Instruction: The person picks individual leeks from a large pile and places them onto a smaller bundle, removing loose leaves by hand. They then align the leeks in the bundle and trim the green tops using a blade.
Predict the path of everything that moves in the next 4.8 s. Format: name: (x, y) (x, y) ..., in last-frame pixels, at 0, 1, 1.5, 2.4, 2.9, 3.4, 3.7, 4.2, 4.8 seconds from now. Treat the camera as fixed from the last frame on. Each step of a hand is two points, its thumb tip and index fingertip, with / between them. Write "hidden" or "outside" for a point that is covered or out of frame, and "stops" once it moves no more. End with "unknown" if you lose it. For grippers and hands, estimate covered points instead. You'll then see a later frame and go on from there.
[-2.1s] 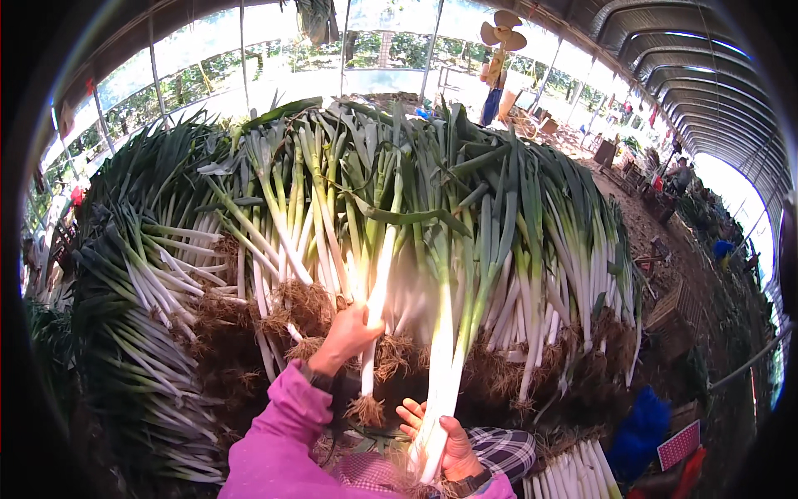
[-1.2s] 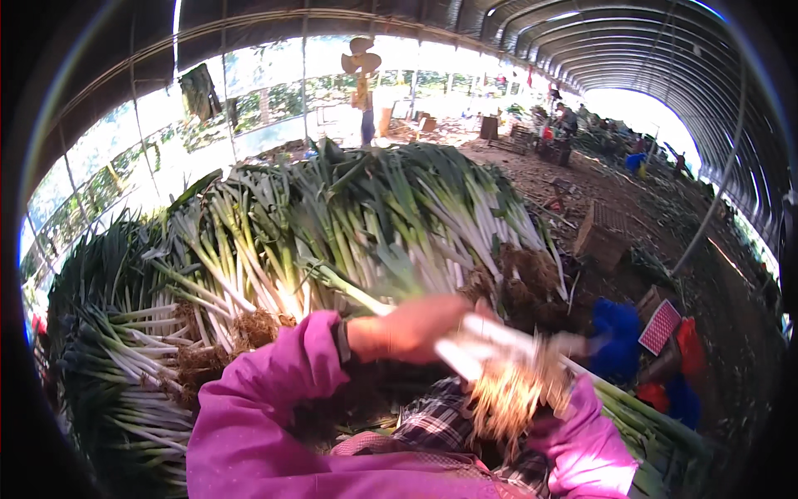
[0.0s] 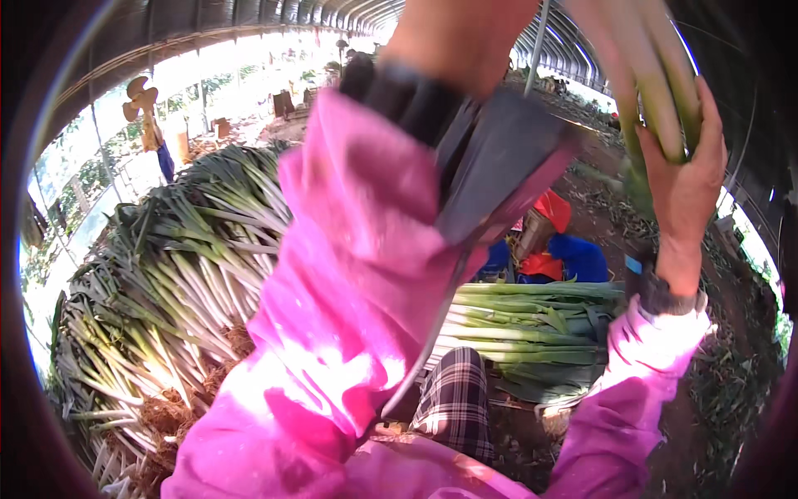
bunch of leeks: (655, 87) (470, 329) (469, 324) (484, 325) hidden hidden hidden hidden hidden
left hand: outside (388, 304)/(375, 289) (398, 305)/(391, 286) (446, 319)/(451, 306) (457, 351)/(464, 335) (423, 343)/(428, 329) (420, 343)/(428, 330) (428, 351)/(428, 330) (413, 324)/(414, 307)
right hand: (648, 122)/(683, 79) (515, 319)/(512, 309) (515, 304)/(516, 298) (544, 314)/(543, 296) (544, 354)/(541, 341) (527, 355)/(525, 345) (529, 352)/(526, 346) (526, 351)/(527, 347) (521, 331)/(518, 319)

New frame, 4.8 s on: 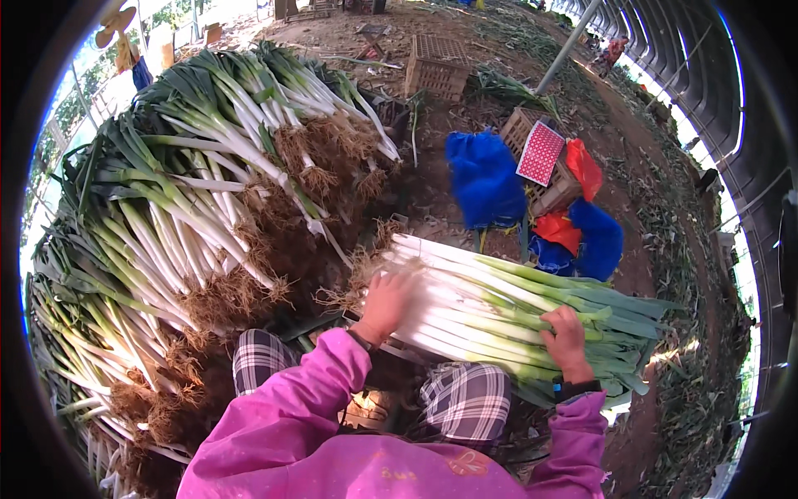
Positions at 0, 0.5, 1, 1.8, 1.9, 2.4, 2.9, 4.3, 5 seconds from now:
single leek: hidden (510, 308) (478, 280) (522, 299) (522, 297) (531, 338) (526, 353) (489, 298) (501, 306)
loose leek leaf: hidden hidden hidden (109, 58) (756, 349) hidden hidden hidden hidden
left hand: (413, 298)/(417, 277) (455, 295)/(466, 279) (503, 307)/(504, 311) (217, 78)/(254, 40) (665, 374)/(704, 310) (522, 337)/(521, 327) (506, 329)/(501, 321) (497, 342)/(497, 348) (382, 285)/(387, 283)
right hand: (540, 330)/(540, 317) (549, 329)/(555, 317) (526, 324)/(531, 310) (545, 332)/(551, 321) (541, 330)/(547, 321) (537, 354)/(544, 341) (535, 365)/(534, 351) (515, 359)/(513, 344) (536, 373)/(526, 371)

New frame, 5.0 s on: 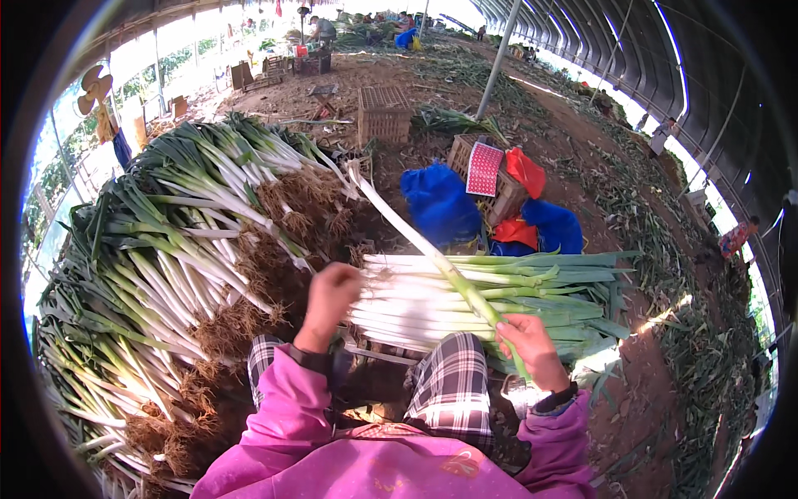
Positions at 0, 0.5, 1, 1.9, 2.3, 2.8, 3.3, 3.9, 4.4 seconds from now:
single leek: (454, 276) (449, 292) (450, 319) (457, 313) (460, 338) (461, 317) (457, 334) (450, 339) (455, 342)
left hand: (360, 276)/(364, 276) (357, 259)/(374, 268) (428, 318)/(437, 306) (427, 271)/(431, 247) (437, 329)/(437, 324) (366, 280)/(368, 271) (418, 320)/(416, 318) (385, 303)/(379, 302) (418, 339)/(420, 333)
right hand: (498, 323)/(491, 326) (492, 329)/(484, 331) (470, 339)/(469, 340) (492, 347)/(496, 333) (492, 358)/(496, 344) (502, 350)/(504, 334) (502, 345)/(493, 333) (495, 344)/(487, 336) (502, 343)/(495, 338)

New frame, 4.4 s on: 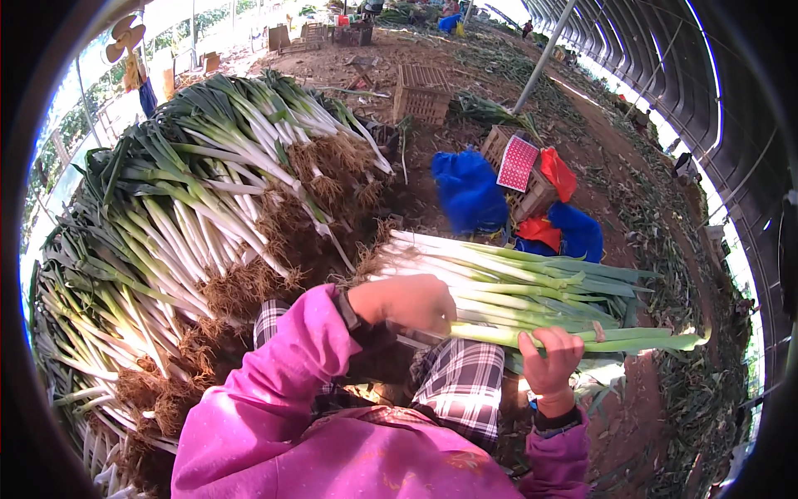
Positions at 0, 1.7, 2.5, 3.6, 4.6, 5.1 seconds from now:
single leek: (480, 332) (478, 310) (490, 290) hidden hidden hidden
left hand: (443, 323)/(445, 317) (411, 370)/(414, 356) (426, 322)/(420, 321) (458, 281)/(463, 268) (479, 304)/(487, 291) (434, 269)/(434, 266)
right hand: (527, 339)/(522, 333) (538, 332)/(538, 319) (547, 284)/(545, 272) (517, 292)/(522, 283) (506, 306)/(513, 305) (502, 307)/(511, 303)

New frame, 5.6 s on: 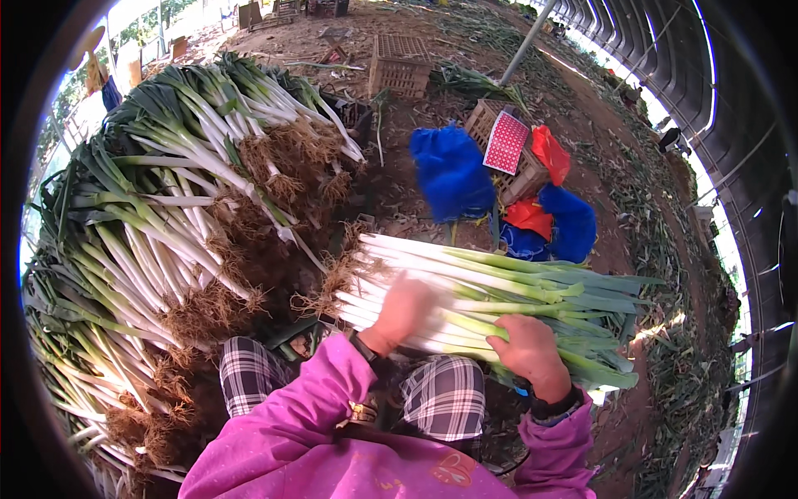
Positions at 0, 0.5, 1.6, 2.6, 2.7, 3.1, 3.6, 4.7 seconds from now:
left hand: (432, 302)/(434, 298) (431, 313)/(441, 294) (418, 302)/(420, 294) (251, 225)/(248, 222) (217, 218)/(213, 216) (388, 289)/(399, 271) (421, 280)/(423, 273) (414, 298)/(417, 276)
right hand: (490, 337)/(499, 326) (491, 334)/(501, 324) (504, 333)/(499, 327) (536, 325)/(536, 317) (539, 319)/(539, 311) (510, 294)/(510, 292) (504, 305)/(503, 293) (506, 308)/(504, 294)

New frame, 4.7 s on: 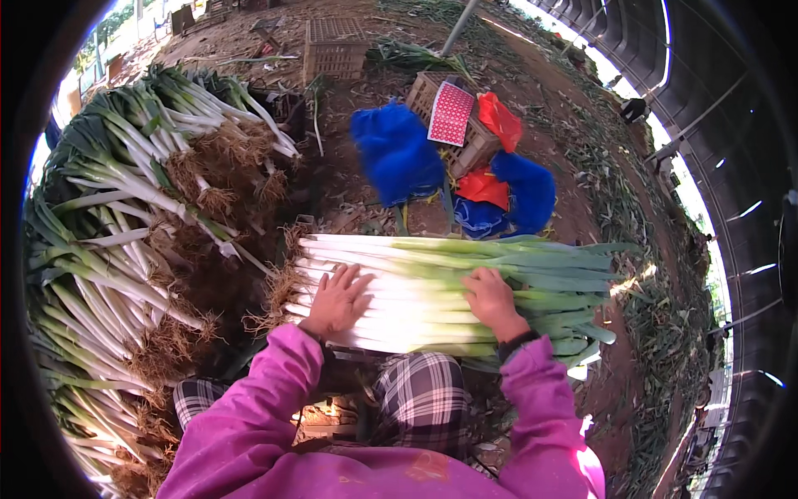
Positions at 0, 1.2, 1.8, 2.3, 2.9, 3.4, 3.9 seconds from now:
left hand: (369, 297)/(369, 272) (402, 305)/(398, 271) unknown
right hand: (468, 293)/(464, 279) (527, 308)/(536, 305) (512, 297)/(519, 301) (624, 387)/(635, 383) (554, 328)/(555, 330) (581, 359)/(573, 358) (466, 287)/(467, 274)

